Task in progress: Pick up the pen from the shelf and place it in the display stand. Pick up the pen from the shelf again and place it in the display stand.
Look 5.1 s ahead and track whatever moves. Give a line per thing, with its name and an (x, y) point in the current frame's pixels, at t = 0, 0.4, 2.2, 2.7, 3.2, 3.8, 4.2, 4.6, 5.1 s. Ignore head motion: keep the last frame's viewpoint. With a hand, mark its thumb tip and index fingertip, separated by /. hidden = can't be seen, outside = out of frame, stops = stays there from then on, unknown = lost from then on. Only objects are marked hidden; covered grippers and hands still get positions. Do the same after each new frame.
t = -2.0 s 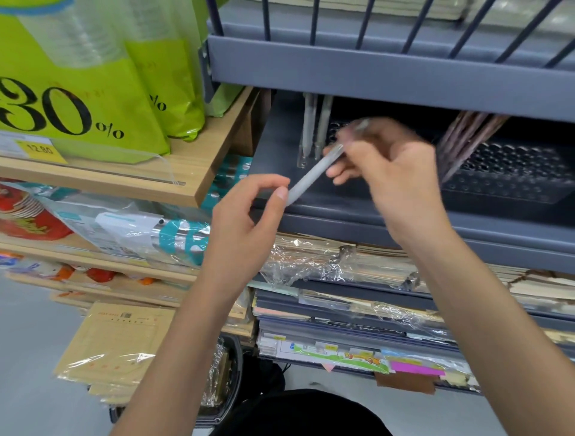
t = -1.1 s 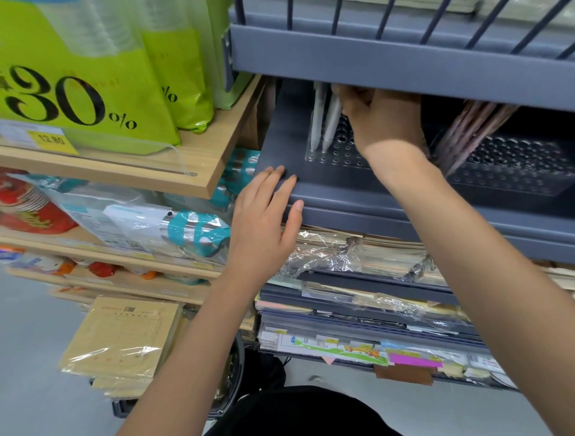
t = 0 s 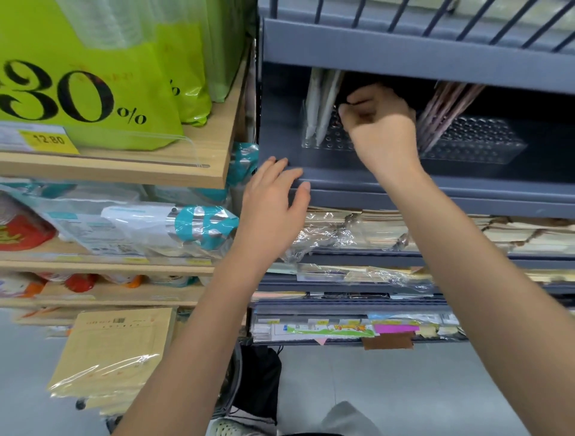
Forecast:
left hand: (302, 181)/(298, 164) (319, 255)/(334, 252) outside unknown
right hand: (345, 104)/(347, 101) (478, 226)/(468, 227) outside outside outside outside outside outside outside

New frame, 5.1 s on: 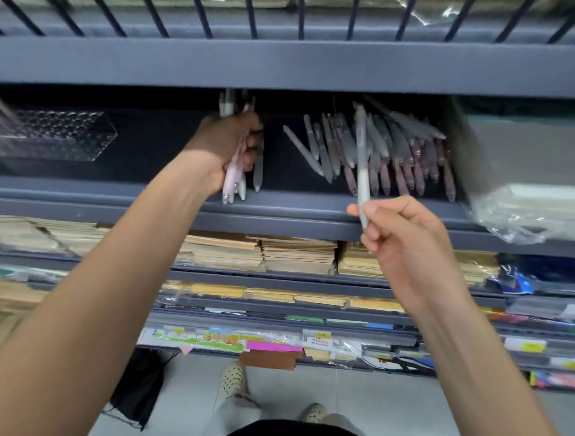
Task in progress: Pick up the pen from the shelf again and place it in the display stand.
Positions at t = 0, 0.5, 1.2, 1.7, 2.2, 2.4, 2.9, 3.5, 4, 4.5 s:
bunch of pens: (235, 151) (120, 214) outside outside outside outside outside outside outside outside
white pen: (362, 166) (259, 192) outside outside outside outside outside hidden hidden hidden
left hand: (260, 127)/(249, 131) (149, 191)/(136, 200) outside outside outside outside outside outside outside outside
right hand: (365, 210)/(369, 211) (252, 234)/(255, 217) outside outside outside outside outside outside outside outside

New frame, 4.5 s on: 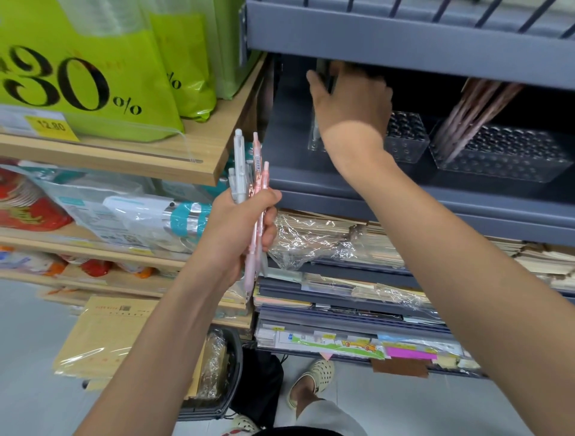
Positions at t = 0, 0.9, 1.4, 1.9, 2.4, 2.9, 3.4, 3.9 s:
bunch of pens: (250, 208) (244, 213) (245, 215) (246, 217) (247, 219) (249, 219) (258, 220) (273, 214)
right hand: (313, 64)/(330, 70) (319, 74)/(326, 84) unknown

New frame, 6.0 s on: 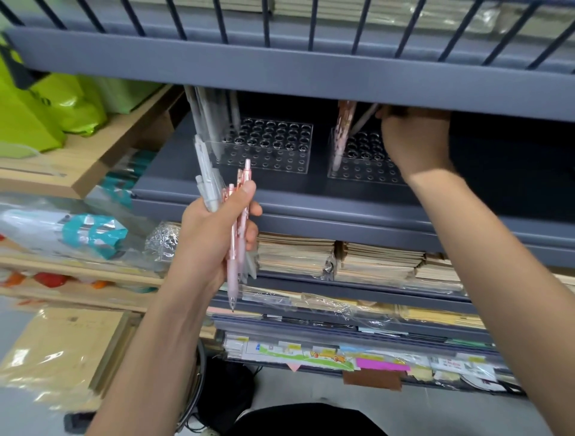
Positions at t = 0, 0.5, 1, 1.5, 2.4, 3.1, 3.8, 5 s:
bunch of pens: (228, 220) (218, 227) (227, 228) (273, 236) (276, 236) (254, 239) (229, 245) (290, 233)
pink pen: hidden hidden hidden (292, 236) (428, 145) (383, 121) (354, 128) (363, 127)
pink pen: hidden hidden hidden hidden (279, 274) (262, 262) (239, 266) (343, 211)
left hand: (253, 180)/(250, 199) (243, 196)/(240, 208) (253, 197)/(255, 212) (307, 209)/(308, 223) (308, 199)/(291, 226) (273, 208)/(274, 217) (251, 213)/(259, 229) (319, 214)/(311, 225)
right hand: (391, 116)/(370, 125) (359, 102)/(361, 98) (383, 101)/(382, 95) (312, 187)/(309, 191) (436, 145)/(438, 131) (394, 104)/(383, 108) (369, 106)/(368, 109) (351, 196)/(346, 195)

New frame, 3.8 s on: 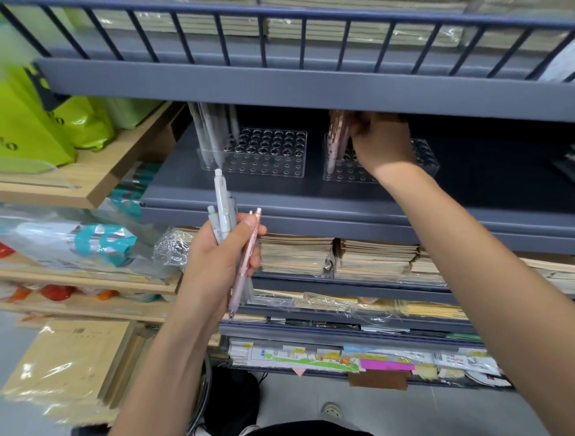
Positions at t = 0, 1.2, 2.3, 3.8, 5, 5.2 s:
bunch of pens: (235, 245) (290, 231) (235, 233) (286, 233) (252, 246) (250, 247)
pink pen: (245, 263) (338, 209) (366, 132) (351, 136) hidden hidden
gray pen: hidden hidden hidden (302, 227) (351, 139) (348, 139)
white pen: hidden (289, 214) (233, 208) (289, 210) (259, 227) (262, 228)
left hand: (254, 214)/(262, 229) (316, 213)/(310, 223) (244, 208)/(248, 219) (300, 205)/(297, 215) (260, 219)/(263, 230) (265, 223)/(265, 230)
right hand: (358, 113)/(357, 115) (345, 195)/(341, 194) (385, 124)/(369, 132) (347, 167)/(344, 168) (365, 110)/(364, 127) (362, 105)/(360, 120)

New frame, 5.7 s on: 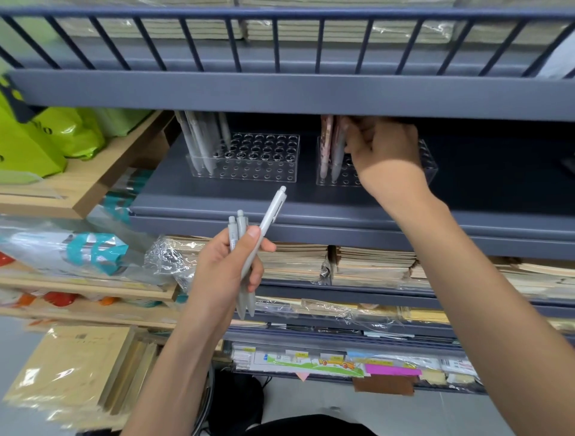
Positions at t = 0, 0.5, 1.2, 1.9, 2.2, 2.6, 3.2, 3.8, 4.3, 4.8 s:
bunch of pens: (247, 258) (293, 252) (288, 251) (241, 261) (212, 264) (165, 270) (135, 273) (133, 272) (206, 268) (259, 265)
gray pen: (340, 147) (347, 148) (338, 147) (352, 139) (369, 138) (246, 119) (222, 128) stops
white pen: (262, 234) (308, 229) (293, 227) (248, 238) (217, 241) (171, 244) (147, 247) (144, 245) (226, 234) (290, 210)
left hand: (253, 225)/(268, 246) (297, 219)/(312, 247) (288, 219)/(300, 235) (241, 230)/(253, 241) (211, 234)/(219, 245) (174, 239)/(174, 247) (151, 245)/(151, 247) (141, 239)/(151, 246) (219, 227)/(229, 235) (268, 222)/(285, 226)
right hand: (347, 114)/(347, 132) (358, 174)/(354, 181) (333, 142)/(340, 141) (361, 120)/(367, 128) (358, 151)/(358, 139) (246, 125)/(243, 129) (222, 116)/(231, 107) (221, 124)/(234, 127) (233, 199)/(236, 204) (296, 195)/(294, 191)

